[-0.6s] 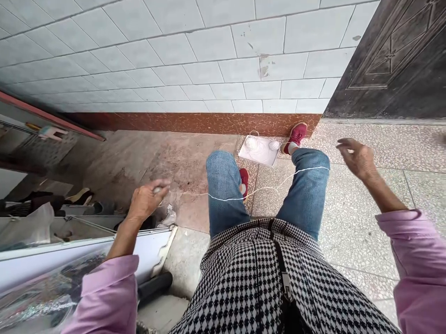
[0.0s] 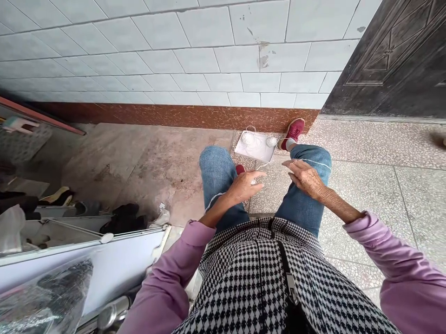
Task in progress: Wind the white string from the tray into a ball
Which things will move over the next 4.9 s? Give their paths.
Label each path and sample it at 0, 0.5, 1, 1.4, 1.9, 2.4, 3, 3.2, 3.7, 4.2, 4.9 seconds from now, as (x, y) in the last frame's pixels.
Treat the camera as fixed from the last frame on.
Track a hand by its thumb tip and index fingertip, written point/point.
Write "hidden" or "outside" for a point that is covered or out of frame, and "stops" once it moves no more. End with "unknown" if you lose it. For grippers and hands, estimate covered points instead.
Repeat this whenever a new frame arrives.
ball of white string: (254, 182) (240, 171) (226, 158) (194, 160) (193, 180) (296, 164) (288, 163) (290, 160) (279, 128) hidden hidden
left hand: (261, 184)/(266, 175) (254, 173)/(255, 163) (232, 154)/(236, 149) (202, 152)/(207, 155) (209, 165)/(214, 158) (317, 157)/(328, 145) (307, 150)/(310, 148) (313, 147)/(310, 152) (298, 116)/(291, 128) (282, 111)/(281, 116) (283, 113)/(284, 116)
right hand: (291, 171)/(281, 165) (297, 164)/(297, 168) (327, 143)/(321, 156) (335, 143)/(331, 156) (346, 158)/(336, 166) (328, 168)/(325, 182) (320, 152)/(311, 166) (311, 150)/(306, 168) (310, 120)/(305, 128) (287, 103)/(289, 109) (302, 114)/(301, 119)

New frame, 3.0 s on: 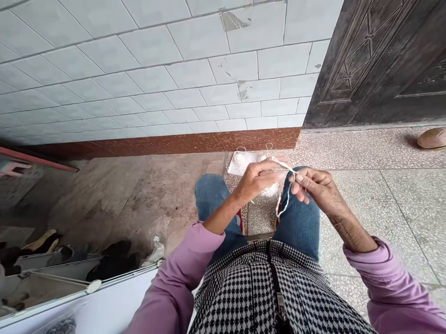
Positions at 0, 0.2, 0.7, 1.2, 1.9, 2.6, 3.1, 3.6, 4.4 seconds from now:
ball of white string: (270, 187) (272, 184) (260, 153) hidden hidden (254, 150) hidden hidden (227, 131)
left hand: (284, 174)/(288, 170) (289, 171)/(289, 174) (275, 142)/(271, 152) (263, 135)/(263, 140) (265, 136)/(266, 139) (266, 141)/(268, 147) (263, 143)/(263, 152) (260, 157)/(258, 164) (229, 116)/(231, 121)
right hand: (295, 176)/(292, 187) (287, 174)/(288, 190) (287, 143)/(285, 149) (265, 130)/(269, 133) (281, 136)/(281, 140) (270, 138)/(271, 145) (263, 141)/(270, 150) (266, 157)/(267, 163) unknown

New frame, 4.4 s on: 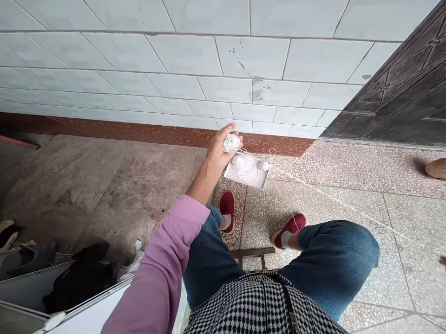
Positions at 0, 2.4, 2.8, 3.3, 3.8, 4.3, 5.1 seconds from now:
ball of white string: (232, 143) (194, 132) (253, 145) (264, 152) (272, 148) (261, 151) (264, 147)
left hand: (238, 124)/(239, 129) (187, 117)/(190, 116) (253, 121)/(257, 130) (265, 127)/(268, 139) (271, 146)/(276, 140) (267, 161)/(268, 146) (267, 148)/(259, 138)

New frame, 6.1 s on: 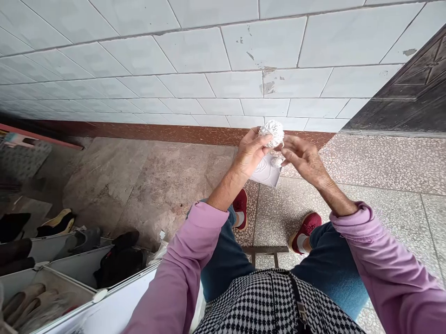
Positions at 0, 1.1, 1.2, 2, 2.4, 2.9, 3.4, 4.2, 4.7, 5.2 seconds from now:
ball of white string: (272, 134) (276, 147) (282, 161) (281, 165) (265, 141) (204, 116) (172, 131) (288, 143) (250, 125) (217, 124)
left hand: (272, 135)/(266, 130) (281, 152)/(269, 138) (289, 168)/(285, 153) (281, 173)/(282, 161) (257, 144)/(265, 128) (201, 110)/(200, 116) (171, 125)/(165, 128) (285, 144)/(284, 132) (250, 121)/(245, 119) (213, 117)/(209, 120)
right hand: (282, 147)/(278, 140) (287, 164)/(298, 175) (300, 144)/(305, 160) (291, 160)/(300, 171) (296, 151)/(303, 163) (327, 161)/(337, 170) (375, 166)/(379, 173) (290, 142)/(284, 147) (316, 150)/(317, 159) (342, 153)/(340, 158)

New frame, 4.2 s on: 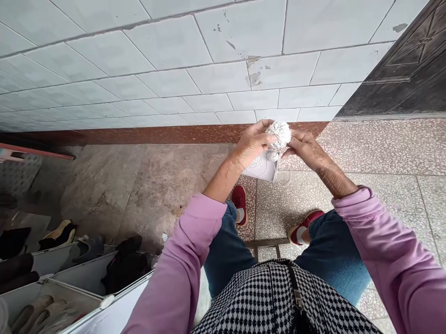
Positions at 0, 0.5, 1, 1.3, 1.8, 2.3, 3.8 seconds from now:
ball of white string: (279, 135) (239, 120) (205, 122) (199, 122) (192, 126) (196, 127) (225, 147)
left hand: (275, 138)/(274, 125) (238, 116)/(233, 114) (200, 115)/(196, 119) (197, 116)/(192, 120) (191, 119)/(187, 123) (192, 122)/(189, 124) (227, 151)/(228, 141)
right hand: (281, 135)/(276, 141) (309, 141)/(310, 149) (336, 141)/(334, 147) (330, 142)/(332, 145) (323, 143)/(327, 145) (322, 142)/(326, 145) (320, 144)/(322, 148)

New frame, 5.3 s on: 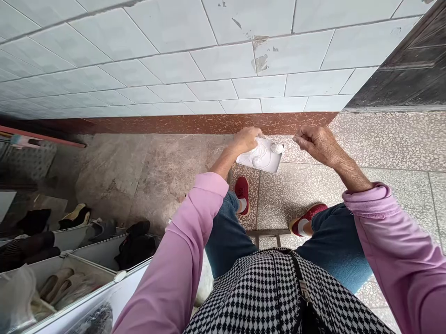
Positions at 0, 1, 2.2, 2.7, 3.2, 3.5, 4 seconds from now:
left hand: (254, 144)/(264, 139) (282, 145)/(282, 146) (212, 126)/(211, 127) (197, 140)/(192, 142) (217, 158)/(212, 159) (259, 166)/(255, 163) (300, 180)/(300, 180)
right hand: (294, 139)/(296, 145) (300, 135)/(307, 143) outside unknown

